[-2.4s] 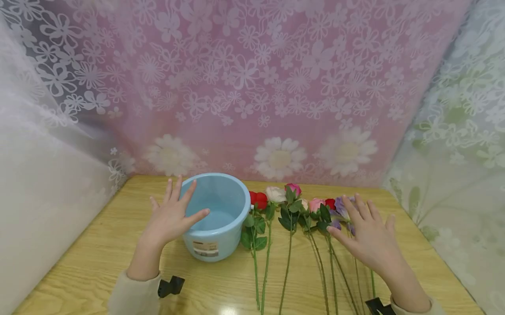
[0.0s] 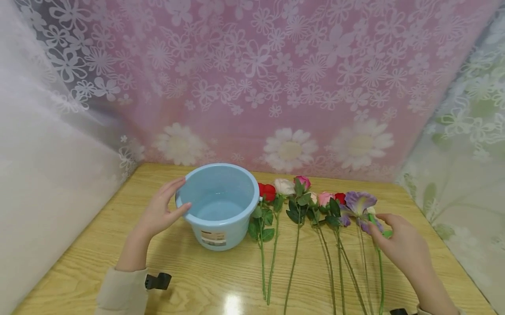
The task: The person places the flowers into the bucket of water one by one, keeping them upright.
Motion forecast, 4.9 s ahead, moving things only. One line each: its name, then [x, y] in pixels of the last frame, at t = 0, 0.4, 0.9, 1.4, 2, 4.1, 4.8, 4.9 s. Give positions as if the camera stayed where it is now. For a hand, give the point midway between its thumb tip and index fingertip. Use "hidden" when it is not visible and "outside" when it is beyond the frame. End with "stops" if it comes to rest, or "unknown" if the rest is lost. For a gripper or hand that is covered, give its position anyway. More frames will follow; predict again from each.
white tulip with green leaves: [378, 241] [378, 241] [378, 241] [378, 241] [379, 244] [394, 235] [395, 222] [390, 220]
right hand: [374, 220] [378, 222] [378, 230] [383, 244] [383, 253] [399, 242] [398, 231] [394, 229]

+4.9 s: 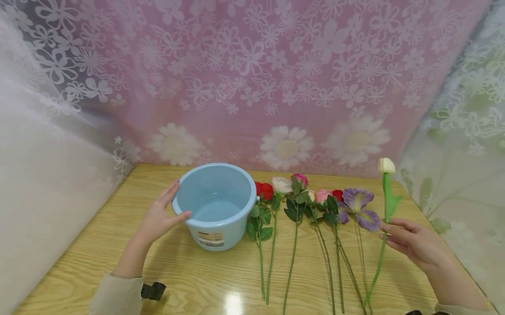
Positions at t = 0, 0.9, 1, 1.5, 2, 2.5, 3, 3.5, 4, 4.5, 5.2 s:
white tulip with green leaves: [387, 217] [349, 203] [344, 201] [334, 192] [326, 179] [319, 159] [314, 145] [299, 135] [275, 140] [250, 159] [240, 165]
right hand: [391, 226] [352, 211] [348, 209] [336, 202] [327, 189] [319, 169] [313, 154] [296, 143] [274, 149] [249, 170] [243, 176]

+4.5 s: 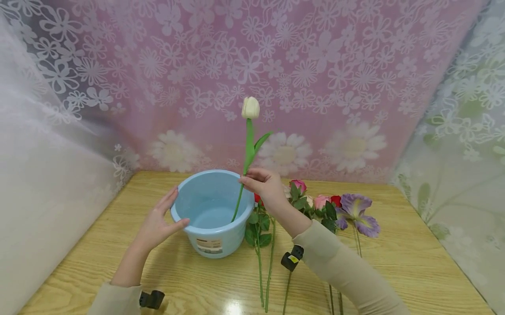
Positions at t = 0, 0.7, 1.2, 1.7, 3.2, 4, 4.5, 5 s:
white tulip with green leaves: [248, 164] [238, 171] [238, 173] [226, 184] stops
right hand: [247, 175] [241, 182] [243, 184] [243, 185] [291, 198] [321, 210] [335, 215] [350, 222]

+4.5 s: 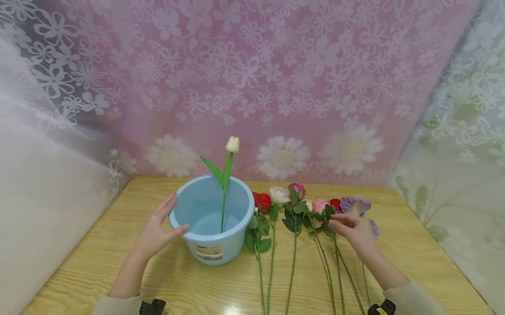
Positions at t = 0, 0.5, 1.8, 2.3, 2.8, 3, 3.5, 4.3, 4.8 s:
right hand: [335, 218] [350, 225] [369, 240] [374, 246] [374, 250] [371, 251] [368, 254] [364, 254] [363, 253]

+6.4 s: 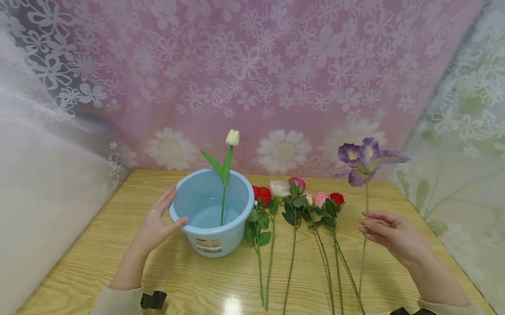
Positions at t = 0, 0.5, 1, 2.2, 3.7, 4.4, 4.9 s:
purple iris with long stem: [367, 175] [347, 168] [330, 156] [312, 145] [298, 106] [265, 115] [266, 110]
right hand: [369, 219] [349, 215] [329, 207] [311, 198] [282, 156] [260, 161] [258, 151]

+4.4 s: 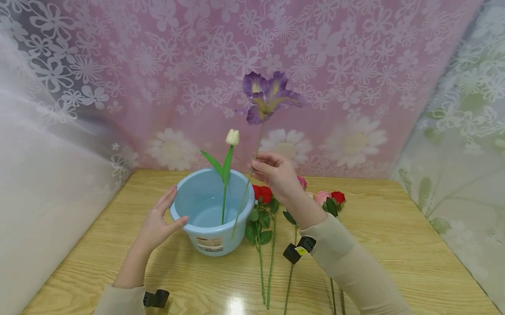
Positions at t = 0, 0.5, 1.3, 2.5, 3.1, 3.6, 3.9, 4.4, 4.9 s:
purple iris with long stem: [264, 115] [265, 110] [257, 116] [228, 144] [224, 152] [204, 154] stops
right hand: [259, 160] [258, 150] [251, 160] [234, 188] [231, 189] [236, 189] [247, 189] [271, 190] [295, 193]

